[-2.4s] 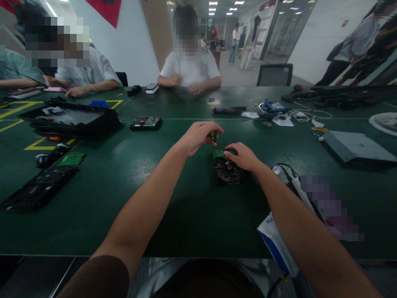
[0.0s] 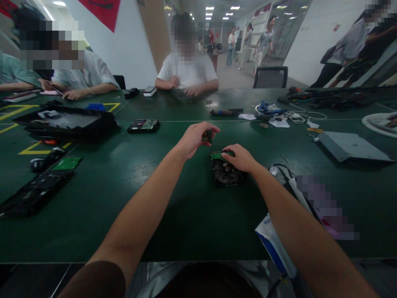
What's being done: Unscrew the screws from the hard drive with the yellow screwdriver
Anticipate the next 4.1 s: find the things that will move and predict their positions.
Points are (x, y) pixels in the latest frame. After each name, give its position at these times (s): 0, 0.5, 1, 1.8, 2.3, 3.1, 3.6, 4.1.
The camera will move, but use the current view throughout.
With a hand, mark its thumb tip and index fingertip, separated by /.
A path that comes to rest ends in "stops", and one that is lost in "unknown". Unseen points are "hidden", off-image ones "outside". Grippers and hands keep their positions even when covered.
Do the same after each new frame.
yellow and black screwdriver: (208, 137) (211, 139) (213, 132) (211, 127) (221, 135) (238, 136) (237, 138) (236, 139)
black hard drive with attached circuit board: (226, 171) (226, 171) (226, 171) (216, 175) (216, 175) (217, 178) (207, 176) (182, 174)
left hand: (213, 126)/(218, 131) (219, 126)/(218, 134) (223, 138)/(217, 136) (220, 131)/(217, 127) (229, 140)/(223, 135) (236, 166)/(221, 154) (224, 165)/(213, 153) (198, 166)/(193, 152)
right hand: (223, 154)/(222, 151) (223, 154)/(222, 151) (223, 154)/(222, 151) (223, 145)/(222, 150) (226, 144)/(223, 132) (237, 141)/(237, 132) (237, 143)/(237, 134) (235, 143)/(235, 134)

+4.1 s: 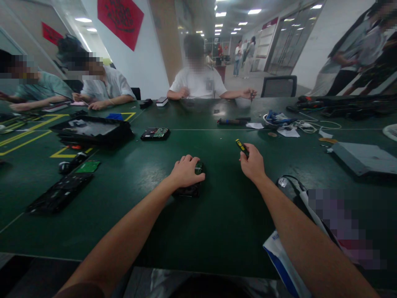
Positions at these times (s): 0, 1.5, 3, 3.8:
yellow and black screwdriver: (243, 148) (232, 152) (252, 151) (246, 157)
black hard drive with attached circuit board: (190, 181) (182, 185) (182, 185) (185, 180)
black hard drive: (74, 183) (84, 181) (210, 155) (218, 159)
green circuit board: (89, 166) (104, 165) (234, 155) (239, 161)
left hand: (205, 174)/(200, 160) (111, 169)/(104, 164) (234, 168)/(235, 154) (203, 175)/(185, 156)
right hand: (242, 152)/(242, 144) (234, 156)/(233, 148) (249, 152)/(249, 149) (240, 158)/(247, 159)

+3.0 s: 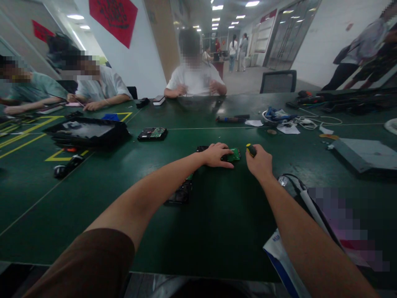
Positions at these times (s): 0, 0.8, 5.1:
yellow and black screwdriver: (251, 150) (245, 155) (238, 156)
black hard drive: (208, 155) (216, 159) (216, 159)
green circuit board: (232, 155) (238, 160) hidden
left hand: (233, 168)/(234, 153) (201, 175)/(182, 157) unknown
right hand: (248, 150)/(248, 148) (239, 157)/(246, 157) (239, 157)/(239, 156)

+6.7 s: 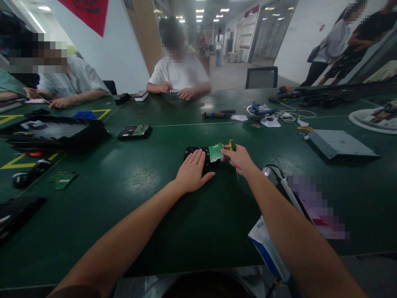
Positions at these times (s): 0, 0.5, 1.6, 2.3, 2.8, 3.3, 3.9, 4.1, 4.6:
yellow and black screwdriver: (233, 148) (220, 155) (240, 142) (240, 153) (237, 151) (236, 154) (233, 151) (232, 150) (237, 149)
green circuit board: (216, 152) (205, 162) (210, 156) stops
left hand: (214, 173)/(206, 152) (204, 175)/(199, 157) (209, 174)/(211, 161) (213, 172)/(214, 159) (212, 171)/(211, 158) stops
right hand: (221, 150)/(223, 146) (209, 162)/(210, 152) (233, 140)/(236, 148) (231, 158)/(237, 160) (232, 152)/(235, 153) (230, 156)/(234, 155) (230, 151)/(230, 150) (229, 151)/(229, 150) (235, 148)/(235, 147)

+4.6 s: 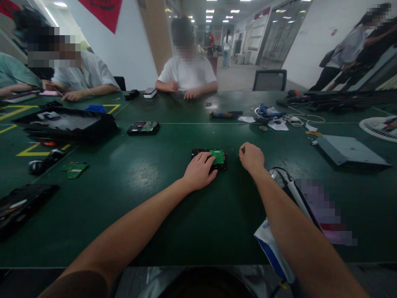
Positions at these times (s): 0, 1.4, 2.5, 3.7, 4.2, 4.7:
yellow and black screwdriver: (243, 150) (231, 154) (230, 151) (229, 154) (227, 154) (232, 154)
black hard drive: (209, 160) (209, 160) (204, 159) (214, 166) (216, 166) (220, 166)
green circuit board: (218, 156) (217, 157) (208, 152) (210, 156) (212, 157) (214, 159)
left hand: (216, 170)/(216, 158) (214, 165)/(213, 156) (211, 164)/(199, 147) (197, 162)/(204, 149) (203, 164)/(209, 153) (209, 170)/(208, 153)
right hand: (241, 149)/(241, 148) (229, 154)/(230, 155) (228, 152)/(227, 153) (226, 153)/(226, 155) (225, 155)/(224, 156) (228, 152)/(228, 153)

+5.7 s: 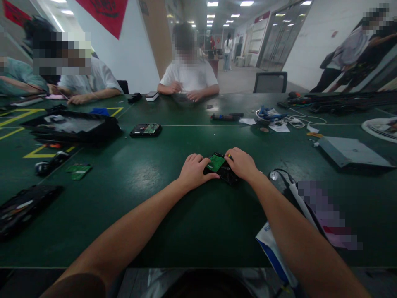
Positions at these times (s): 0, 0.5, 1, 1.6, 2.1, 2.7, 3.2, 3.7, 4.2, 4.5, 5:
yellow and black screwdriver: (230, 156) (229, 158) (231, 155) (245, 139) (237, 142) (248, 128) (247, 118) (237, 123) (241, 126) (246, 141) (248, 140)
right hand: (226, 156)/(226, 157) (225, 158)/(225, 159) (228, 155)/(227, 155) (240, 142)/(243, 129) (233, 146)/(236, 130) (243, 131)/(247, 116) (243, 117)/(256, 101) (232, 124)/(239, 109) (236, 125)/(245, 116) (244, 135)/(253, 131) (244, 135)/(252, 130)

